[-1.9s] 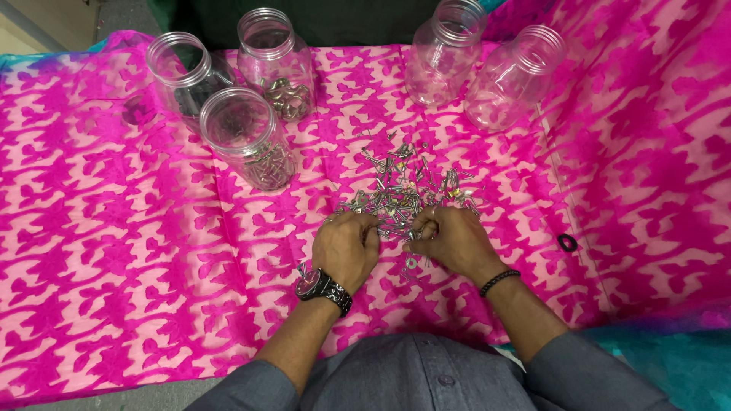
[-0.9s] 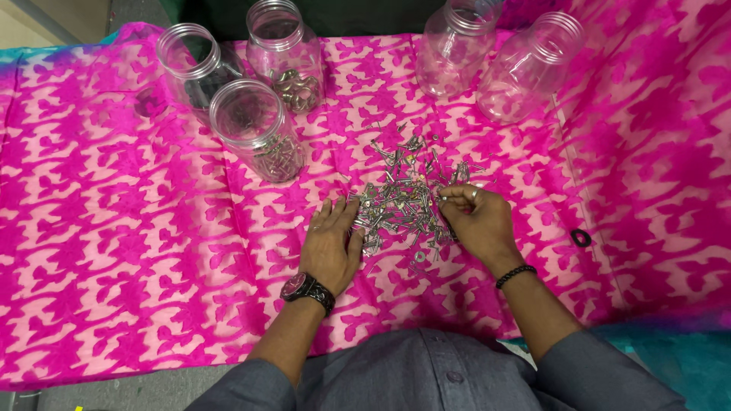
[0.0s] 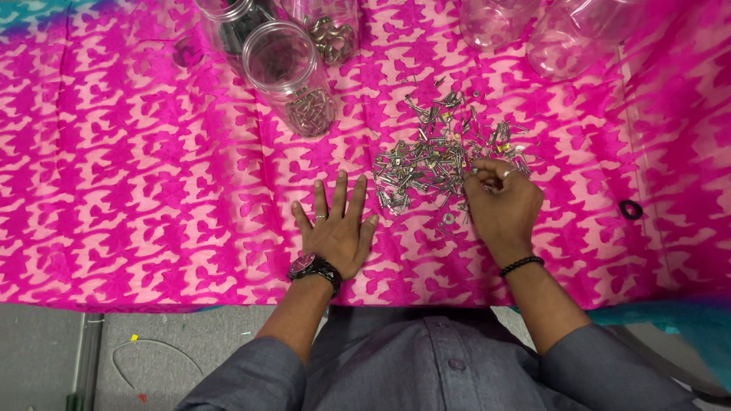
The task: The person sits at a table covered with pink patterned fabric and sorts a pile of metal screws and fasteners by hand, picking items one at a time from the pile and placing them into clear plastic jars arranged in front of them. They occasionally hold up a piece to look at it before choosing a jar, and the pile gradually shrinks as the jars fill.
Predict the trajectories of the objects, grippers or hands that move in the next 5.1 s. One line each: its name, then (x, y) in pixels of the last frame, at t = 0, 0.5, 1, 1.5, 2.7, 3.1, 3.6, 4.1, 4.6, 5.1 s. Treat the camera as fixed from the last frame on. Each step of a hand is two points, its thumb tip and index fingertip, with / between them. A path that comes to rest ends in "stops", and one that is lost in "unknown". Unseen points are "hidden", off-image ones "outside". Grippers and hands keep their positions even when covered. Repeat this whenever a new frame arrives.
short silver bolt: (473, 171) (500, 171) (480, 168) (400, 215) (427, 208) (431, 192) (414, 192) (412, 150) (445, 116) outside
left hand: (374, 216)/(359, 177) (364, 225)/(342, 183) (309, 253)/(265, 216) (304, 274)/(262, 219) (370, 222)/(368, 202) (428, 202)/(427, 190) (410, 186)/(409, 184) (411, 159)/(418, 163) (449, 121)/(436, 118) (325, 7)/outside
right hand: (471, 174)/(479, 163) (496, 172)/(502, 163) (473, 167)/(479, 162) (382, 214)/(379, 202) (422, 213)/(422, 201) (433, 204)/(441, 188) (429, 203)/(432, 194) (474, 193)/(471, 188) (495, 184)/(495, 182) (503, 185)/(514, 204)

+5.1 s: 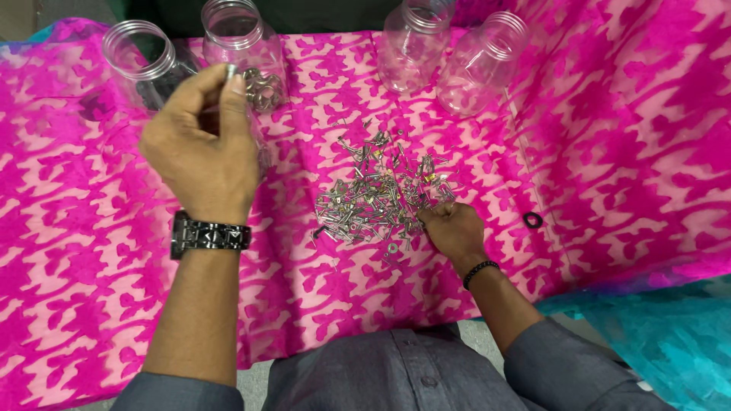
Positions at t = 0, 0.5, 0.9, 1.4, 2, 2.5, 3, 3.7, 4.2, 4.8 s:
small metal screw: hidden hidden hidden hidden hidden hidden (349, 187) (374, 186) (381, 183) (359, 192)
left hand: (231, 82)/(225, 64) (198, 122)/(188, 113) (231, 124)/(225, 115) (344, 231)/(338, 207) (333, 217)/(336, 217) (338, 207)/(334, 202) (335, 203)/(338, 189) (317, 202)/(328, 187) (322, 202)/(326, 187) (329, 201)/(329, 189)
right hand: (420, 213)/(431, 228) (412, 214)/(433, 232) (407, 214)/(429, 231) (362, 215)/(375, 183) (358, 207)/(361, 192) (358, 193)/(357, 185) (350, 197)/(351, 179) (375, 188)/(371, 183) (383, 187)/(376, 178) (368, 196)/(360, 187)

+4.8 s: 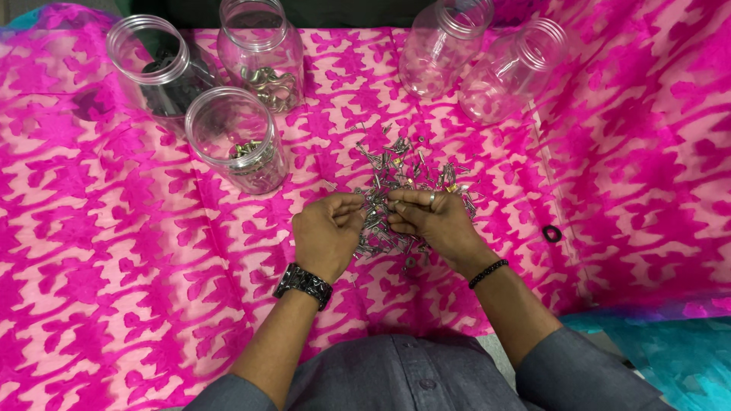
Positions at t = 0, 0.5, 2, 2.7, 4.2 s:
small metal screw: (389, 202) (375, 207) (391, 225) (390, 220) hidden
left hand: (361, 212)/(360, 198) (373, 207)/(374, 205) (392, 227)/(389, 223) (385, 222)/(388, 219) (306, 212)/(305, 200)
right hand: (400, 207)/(391, 196) (381, 208)/(375, 206) (397, 228)/(391, 229) (403, 221)/(394, 218) (458, 184)/(461, 190)

